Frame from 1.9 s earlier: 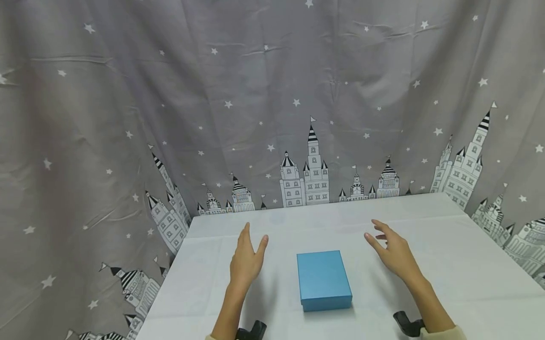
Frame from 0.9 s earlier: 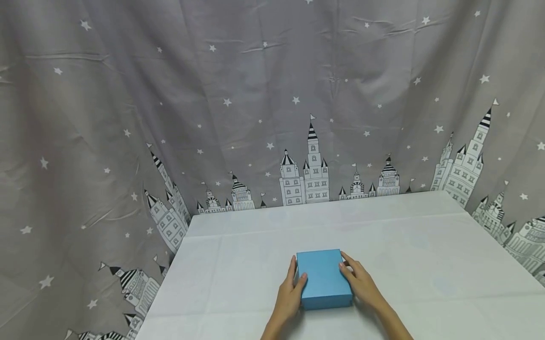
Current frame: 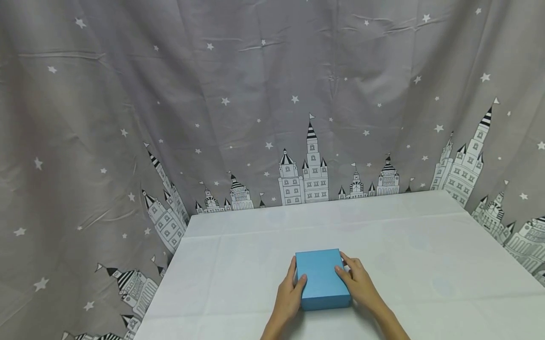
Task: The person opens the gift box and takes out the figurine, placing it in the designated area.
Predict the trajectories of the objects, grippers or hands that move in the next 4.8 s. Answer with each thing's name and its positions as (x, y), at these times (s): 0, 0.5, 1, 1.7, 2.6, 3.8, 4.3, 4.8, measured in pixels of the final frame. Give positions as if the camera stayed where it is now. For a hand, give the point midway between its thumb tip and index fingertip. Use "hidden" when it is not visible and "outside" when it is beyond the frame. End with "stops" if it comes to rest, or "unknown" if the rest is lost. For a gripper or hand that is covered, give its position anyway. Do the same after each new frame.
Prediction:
blue gift box lid: (323, 274) (322, 271) (320, 266) (310, 257) (304, 243) (300, 249) (289, 251) (257, 260)
right hand: (327, 257) (327, 255) (325, 248) (319, 244) (308, 238) (307, 242) (297, 243) (267, 254)

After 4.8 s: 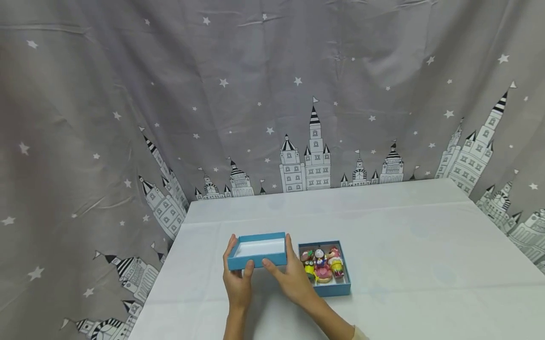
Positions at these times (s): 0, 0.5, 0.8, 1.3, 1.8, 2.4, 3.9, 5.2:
blue gift box lid: (258, 251) (251, 262) (253, 264) (255, 266) (254, 267) (253, 276) stops
left hand: (235, 248) (227, 257) (231, 259) (233, 261) (231, 263) (231, 277) (284, 253) unknown
right hand: (268, 244) (259, 256) (260, 259) (262, 261) (260, 264) (257, 277) (297, 245) (295, 256)

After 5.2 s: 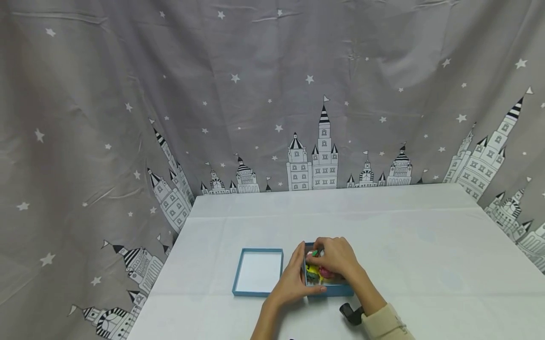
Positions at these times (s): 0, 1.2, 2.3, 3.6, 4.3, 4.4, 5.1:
small pink and green figurine: (313, 254) (315, 254) (317, 252) (377, 245) (377, 250) stops
right hand: (300, 255) (301, 257) (303, 253) (367, 246) (367, 250) (368, 250) (361, 233)

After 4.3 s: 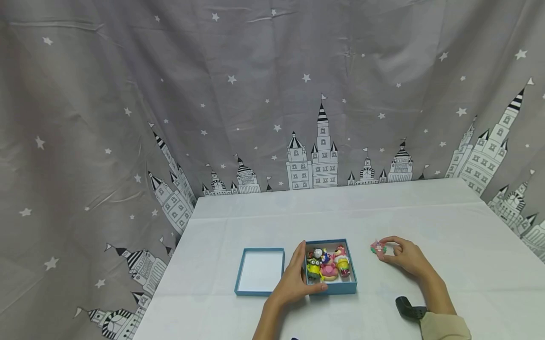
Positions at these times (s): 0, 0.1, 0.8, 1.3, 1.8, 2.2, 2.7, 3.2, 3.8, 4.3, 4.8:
blue and white figurine: (321, 255) (321, 255) (321, 255) (321, 255) (321, 255) (320, 255) (321, 255) (322, 252) (362, 230) (399, 237) (405, 245)
right hand: (368, 248) (369, 248) (361, 231) (316, 244) (309, 254) (309, 255) (310, 255) (311, 253) (351, 231) (389, 237) (393, 244)

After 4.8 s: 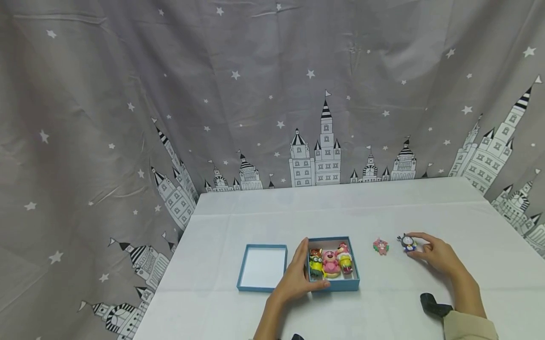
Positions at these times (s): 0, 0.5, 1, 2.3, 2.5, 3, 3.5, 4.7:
pink figurine in yellow outfit: (344, 258) (344, 258) (344, 258) (344, 258) (344, 258) (343, 255) (369, 238) (427, 241)
right hand: (396, 242) (397, 241) (366, 233) (329, 260) (329, 260) (330, 256) (355, 240) (414, 237)

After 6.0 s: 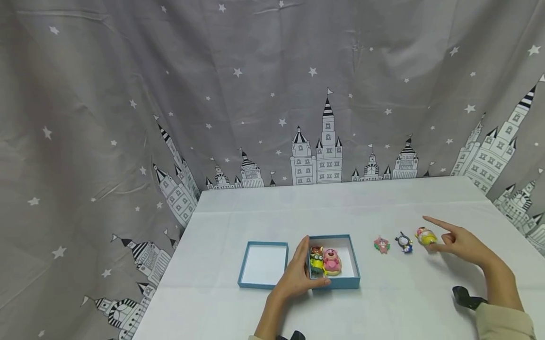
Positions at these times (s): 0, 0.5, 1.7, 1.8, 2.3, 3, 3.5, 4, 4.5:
yellow minion figurine: (317, 263) (317, 263) (317, 262) (317, 262) (317, 263) (318, 262) (346, 247) (390, 262) (392, 275)
right hand: (413, 231) (367, 233) (308, 263) (308, 263) (308, 263) (308, 261) (335, 248) (379, 262) (381, 274)

